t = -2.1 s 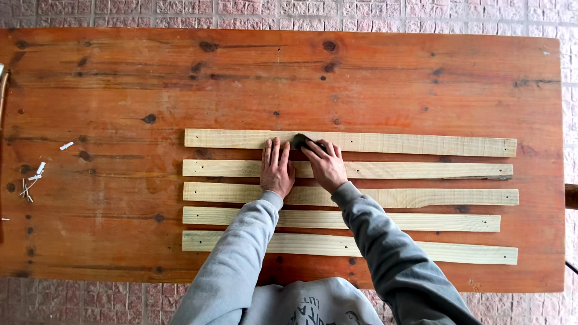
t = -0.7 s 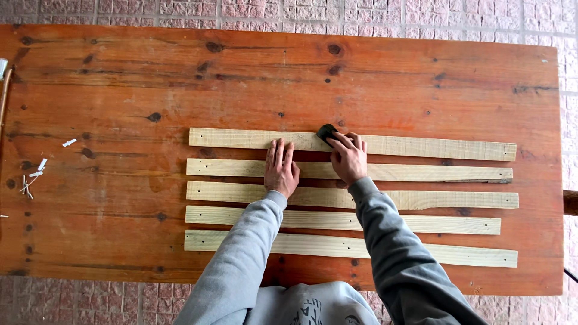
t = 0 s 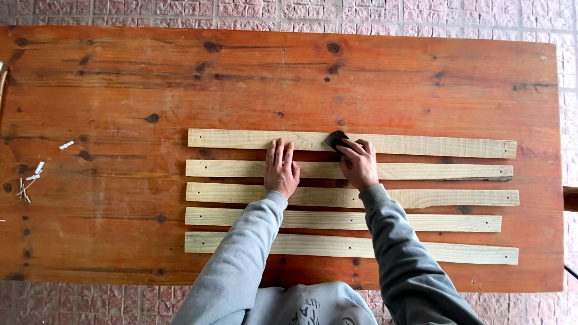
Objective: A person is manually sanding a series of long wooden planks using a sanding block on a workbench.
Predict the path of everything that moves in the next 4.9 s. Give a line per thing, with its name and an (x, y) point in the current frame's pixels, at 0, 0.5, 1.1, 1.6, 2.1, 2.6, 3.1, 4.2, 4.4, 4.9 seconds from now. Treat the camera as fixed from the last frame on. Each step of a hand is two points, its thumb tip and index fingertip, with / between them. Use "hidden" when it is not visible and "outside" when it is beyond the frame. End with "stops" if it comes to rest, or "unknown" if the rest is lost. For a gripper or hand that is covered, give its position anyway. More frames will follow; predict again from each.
dark sanding block: (337, 140) (304, 146) (327, 131) (316, 146) (299, 137) (327, 138) (306, 142) (358, 145) (378, 148) (373, 146)
left hand: (293, 162)/(293, 143) (292, 162)/(291, 143) (292, 162)/(291, 142) (292, 162)/(291, 142) (293, 164)/(291, 142) (292, 163)/(291, 143) (292, 162)/(291, 142) (294, 163)/(294, 144) (302, 161)/(300, 143) (332, 163)/(331, 144)
right hand: (344, 159)/(337, 147) (314, 165)/(305, 154) (327, 152)/(324, 137) (326, 165)/(319, 154) (306, 157)/(300, 144) (333, 158)/(326, 144) (315, 163)/(306, 149) (362, 167)/(356, 151) (382, 170)/(377, 154) (380, 168)/(372, 153)

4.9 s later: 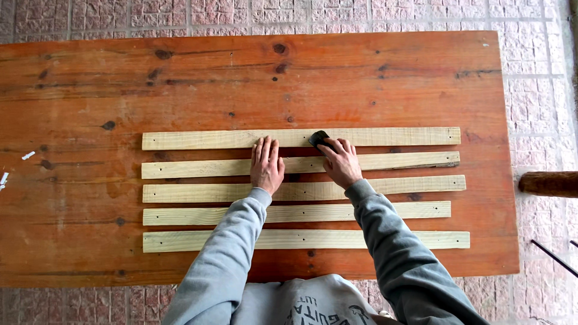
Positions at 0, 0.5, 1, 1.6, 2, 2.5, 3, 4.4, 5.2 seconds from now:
dark sanding block: (319, 139) (314, 136) (296, 141) (293, 131) (316, 134) (292, 143) (294, 131) (304, 127) (299, 131)
right hand: (327, 160)/(318, 146) (323, 155)/(314, 142) (307, 160)/(297, 148) (298, 151)/(291, 138) (326, 153)/(316, 140) (303, 161)/(293, 151) (303, 150)/(293, 138) (312, 148)/(302, 135) (307, 151)/(298, 138)

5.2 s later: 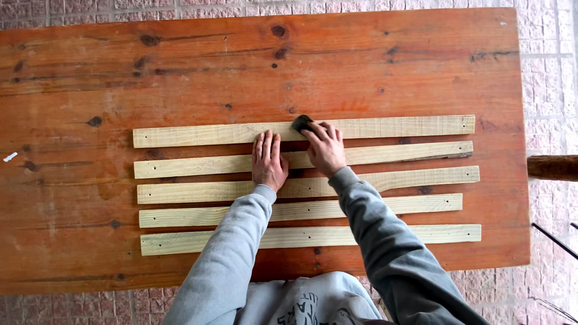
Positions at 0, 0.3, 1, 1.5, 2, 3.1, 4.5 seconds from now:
dark sanding block: (303, 125) (298, 138) (306, 135) (371, 129) (361, 130) (335, 132) (347, 133)
left hand: (280, 156)/(279, 133) (280, 156)/(279, 134) (281, 157)/(281, 134) (323, 157)/(319, 134) stops
right hand: (312, 146)/(302, 132) (310, 156)/(300, 145) (317, 160)/(306, 145) (375, 155)/(368, 137) (370, 154)/(359, 136) (347, 152)/(335, 138) (359, 154)/(345, 139)

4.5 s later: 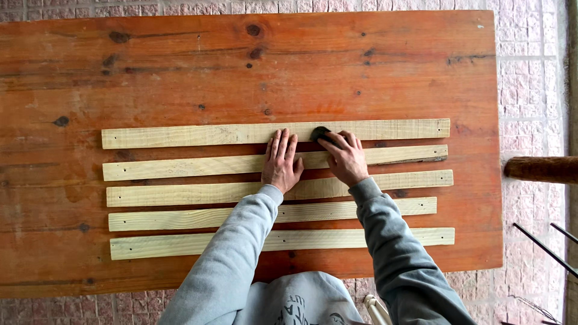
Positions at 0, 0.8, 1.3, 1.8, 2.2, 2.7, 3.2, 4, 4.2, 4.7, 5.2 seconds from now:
dark sanding block: (321, 135) (329, 132) (312, 134) (311, 123) (326, 132) (309, 127) (335, 138) (366, 127) (363, 124) (336, 135) (355, 121)
left hand: (300, 159)/(297, 134) (299, 160)/(297, 135) (300, 159)/(297, 135) (300, 159)/(296, 134) (299, 160)/(296, 136) (300, 160)/(296, 136) (300, 160)/(298, 136) (332, 156)/(325, 132) stops
right hand: (333, 156)/(319, 141) (341, 150)/(327, 137) (325, 154)/(311, 140) (322, 144)/(309, 129) (334, 152)/(325, 136) (317, 150)/(308, 134) (348, 160)/(336, 146) (375, 149)/(367, 133) (373, 145)/(364, 131) (349, 153)/(338, 142) (365, 142)/(354, 127)

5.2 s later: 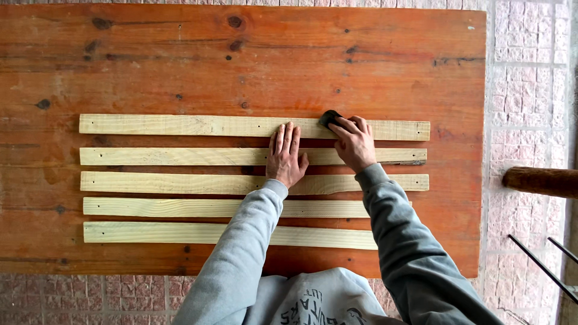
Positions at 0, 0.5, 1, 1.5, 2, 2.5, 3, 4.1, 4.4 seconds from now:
dark sanding block: (331, 119) (333, 131) (314, 129) (328, 118) (339, 128) (320, 132) (394, 138) (354, 129) (371, 132)
left hand: (305, 155)/(299, 127) (305, 155)/(299, 127) (305, 157)/(299, 127) (305, 155)/(299, 126) (302, 155)/(299, 127) (302, 156)/(300, 127) (306, 155)/(303, 131) (343, 153)/(342, 125) (343, 154)/(342, 126)
right hand: (340, 141)/(329, 125) (344, 152)/(333, 137) (323, 151)/(313, 135) (333, 141)/(325, 124) (345, 151)/(338, 134) (327, 154)/(319, 139) (394, 161)/(393, 141) (365, 146)/(358, 136) (384, 149)/(375, 139)

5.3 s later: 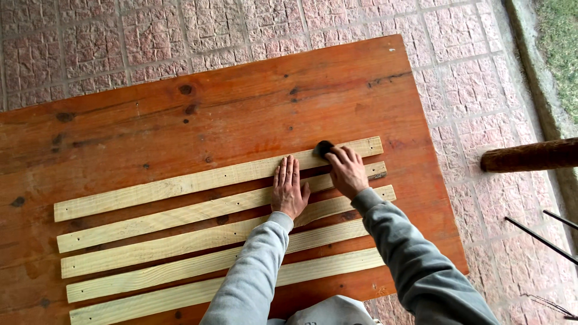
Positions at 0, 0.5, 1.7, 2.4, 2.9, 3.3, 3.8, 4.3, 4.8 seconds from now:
dark sanding block: (325, 149) (333, 149) (321, 155) (350, 149) (351, 155) (346, 148) (372, 150) (366, 149) (357, 151)
left hand: (307, 184)/(297, 159) (307, 185)/(297, 160) (307, 184)/(298, 159) (307, 185)/(300, 160) (308, 183)/(302, 160) (308, 183)/(301, 160) (314, 180)/(309, 158) (326, 177)/(321, 154) (338, 181)/(330, 155)
right hand: (333, 168)/(326, 154) (343, 167)/(337, 156) (330, 173)/(323, 162) (353, 169)/(351, 155) (356, 174)/(353, 163) (352, 165)/(346, 154) (378, 168)/(374, 157) (369, 169)/(367, 157) (362, 171)/(360, 159)

